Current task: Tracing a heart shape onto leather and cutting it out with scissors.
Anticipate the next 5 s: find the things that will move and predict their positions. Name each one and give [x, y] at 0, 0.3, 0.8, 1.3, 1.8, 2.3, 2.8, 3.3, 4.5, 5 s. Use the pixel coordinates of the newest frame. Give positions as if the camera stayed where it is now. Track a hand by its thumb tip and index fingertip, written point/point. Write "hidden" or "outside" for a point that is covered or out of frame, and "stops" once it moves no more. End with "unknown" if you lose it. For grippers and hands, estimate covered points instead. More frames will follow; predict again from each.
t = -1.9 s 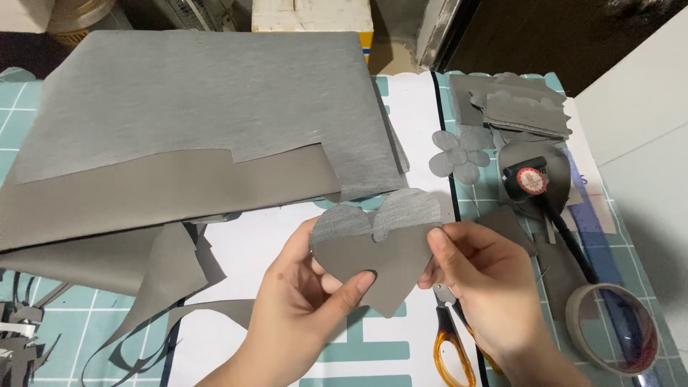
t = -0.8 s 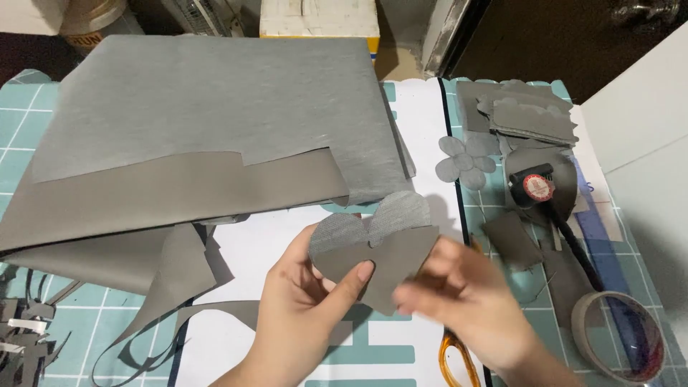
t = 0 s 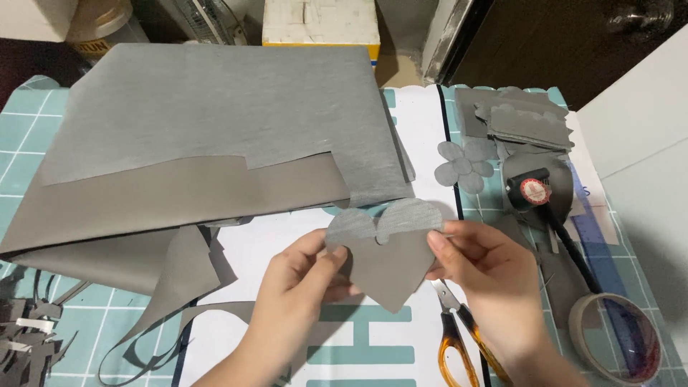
large gray layered leather heart: [385, 252] [374, 263] [367, 286] [375, 280] [364, 277] [364, 276] [361, 277] [362, 282] stops
left hand: [340, 250]/[354, 261] [331, 264]/[344, 256] [325, 292]/[318, 260] [345, 307]/[356, 297] [382, 310]/[383, 301] [372, 317]/[383, 303] [357, 357]/[372, 316] [350, 362]/[360, 308] [355, 334]/[366, 311] [353, 336]/[369, 311]
right hand: [433, 240]/[436, 235] [412, 255]/[423, 252] [394, 283]/[403, 256] [398, 278]/[400, 270] [399, 274]/[399, 258] [406, 271]/[407, 258] [421, 321]/[414, 310] [415, 322]/[401, 308] [409, 322]/[398, 320] [412, 321]/[399, 318]

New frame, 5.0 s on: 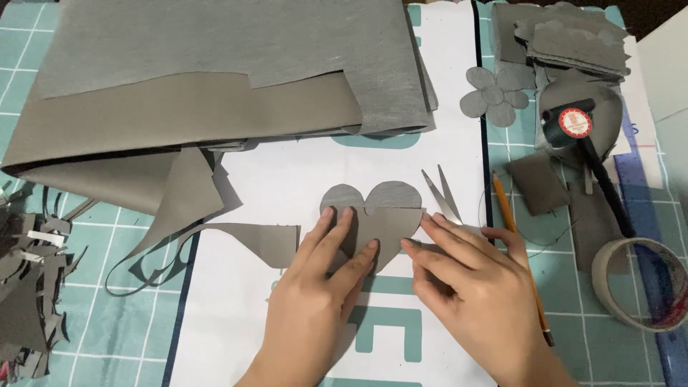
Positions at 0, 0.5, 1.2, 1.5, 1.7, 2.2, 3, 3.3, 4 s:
left hand: [357, 268]/[376, 244] [357, 267]/[372, 242] [365, 273]/[366, 238] [374, 272]/[369, 245] [375, 272]/[370, 246] [386, 275]/[372, 245] [377, 312]/[368, 243] [340, 297]/[362, 255] [350, 299]/[365, 248]
right hand: [421, 257]/[407, 253] [402, 265]/[405, 230] [381, 287]/[385, 223] [384, 284]/[385, 223] [384, 283]/[385, 224] [397, 275]/[390, 226] stops

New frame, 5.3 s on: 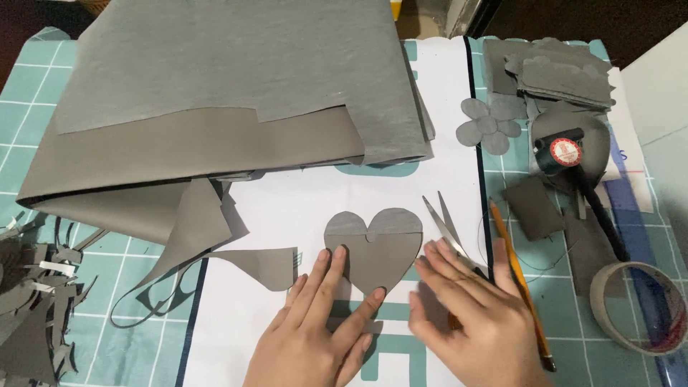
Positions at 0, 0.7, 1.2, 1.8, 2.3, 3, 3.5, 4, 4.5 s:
left hand: [370, 331]/[384, 288] [364, 326]/[385, 285] [362, 324]/[381, 284] [361, 324]/[381, 283] [373, 320]/[377, 291] [388, 324]/[393, 274] [386, 323]/[393, 275] [389, 292]/[390, 273] [185, 275]/[181, 253]
right hand: [412, 296]/[414, 270] [402, 309]/[391, 269] [417, 307]/[392, 267] [423, 303]/[393, 267] [422, 303]/[393, 269] [428, 300]/[395, 267] [423, 301]/[394, 267] [405, 301]/[399, 275] [532, 282]/[541, 267]

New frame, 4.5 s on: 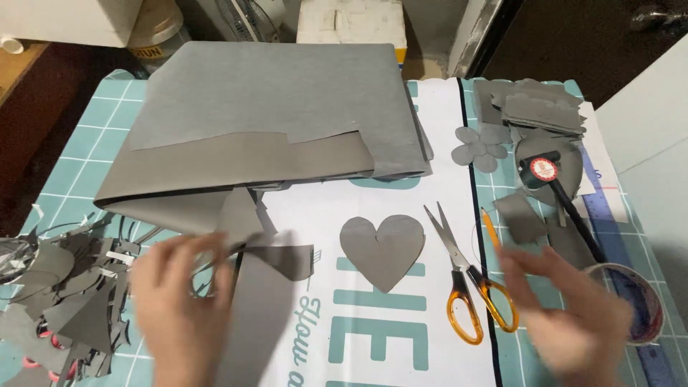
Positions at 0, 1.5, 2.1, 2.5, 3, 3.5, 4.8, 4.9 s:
gray leather scrap with thin looped tail: [239, 220] [319, 277] [312, 282] [284, 298] [332, 287] [314, 324] [327, 310] [327, 310]
yellow-orange pencil: [492, 234] [492, 234] [492, 234] [492, 234] [511, 246] [462, 319] [347, 313] [345, 312]
left hand: [229, 254]/[229, 234] [291, 299]/[310, 290] [285, 302]/[293, 285] [240, 297]/[242, 279] [287, 306]/[299, 289] [290, 296]/[303, 309] [325, 325]/[324, 281] [326, 326]/[324, 279]
right hand: [511, 269]/[515, 253] [455, 320]/[480, 299] [476, 325]/[501, 299] [509, 260]/[524, 264] [517, 253]/[530, 237] [471, 290]/[483, 271] [353, 320]/[376, 349] [355, 322]/[373, 352]

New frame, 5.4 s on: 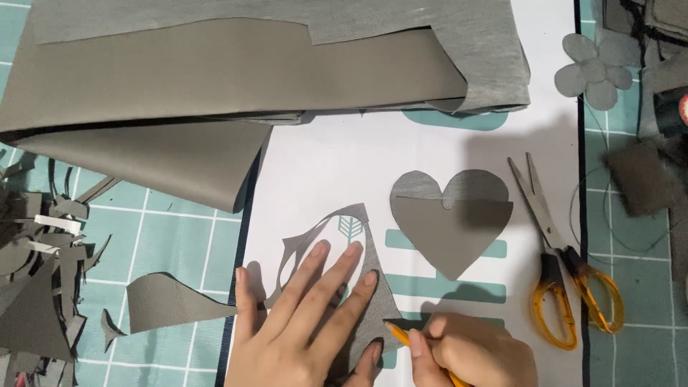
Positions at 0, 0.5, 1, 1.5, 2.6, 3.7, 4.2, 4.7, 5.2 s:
yellow-orange pencil: [428, 355] [429, 346] [422, 350] [426, 347] [402, 336] [413, 347] [496, 308] [663, 303] outside
left hand: [379, 339]/[375, 273] [380, 334]/[375, 270] [381, 334]/[375, 270] [382, 337]/[376, 270] [380, 331]/[377, 269] [380, 333]/[375, 271] [384, 337]/[376, 268] [393, 341]/[355, 280] [372, 331]/[340, 280]
right hand: [417, 325]/[434, 372] [428, 323]/[438, 364] [428, 326]/[439, 365] [422, 330]/[431, 365] [408, 331]/[429, 357] [440, 332]/[443, 367] [521, 302]/[495, 320] [642, 235]/[633, 222] [549, 330]/[587, 315]

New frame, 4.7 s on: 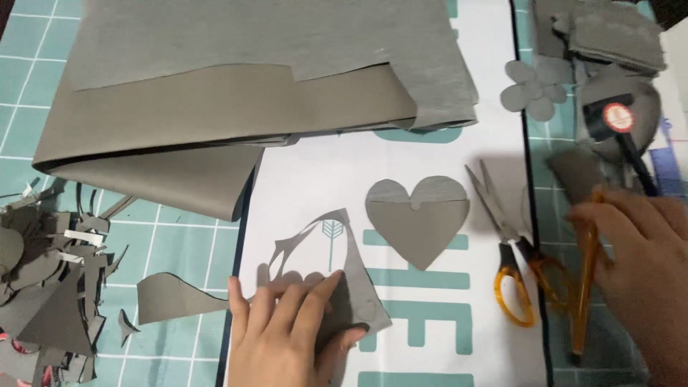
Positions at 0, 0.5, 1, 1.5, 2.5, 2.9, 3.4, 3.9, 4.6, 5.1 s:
gray leather scrap with thin looped tail: [353, 301] [352, 299] [360, 314] [373, 327] [383, 341] [380, 340] [376, 333] [363, 293] [368, 298] [370, 292]
orange-handled scissors: [507, 233] [507, 233] [508, 239] [612, 258] [436, 353] [433, 349] [428, 335] [422, 320] [433, 325] [435, 321]
left hand: [368, 326]/[334, 275] [355, 326]/[324, 279] [362, 345]/[350, 311] [366, 332]/[377, 312] [392, 349]/[381, 309] [393, 346]/[384, 299] [383, 346]/[333, 266] [395, 323]/[383, 310] [413, 318]/[403, 319] [414, 321]/[398, 335]
right hand: [582, 226]/[573, 216] [512, 316]/[545, 301] [528, 299]/[559, 281] [607, 318]/[627, 257] [431, 350]/[410, 362] [433, 371]/[420, 366] unknown

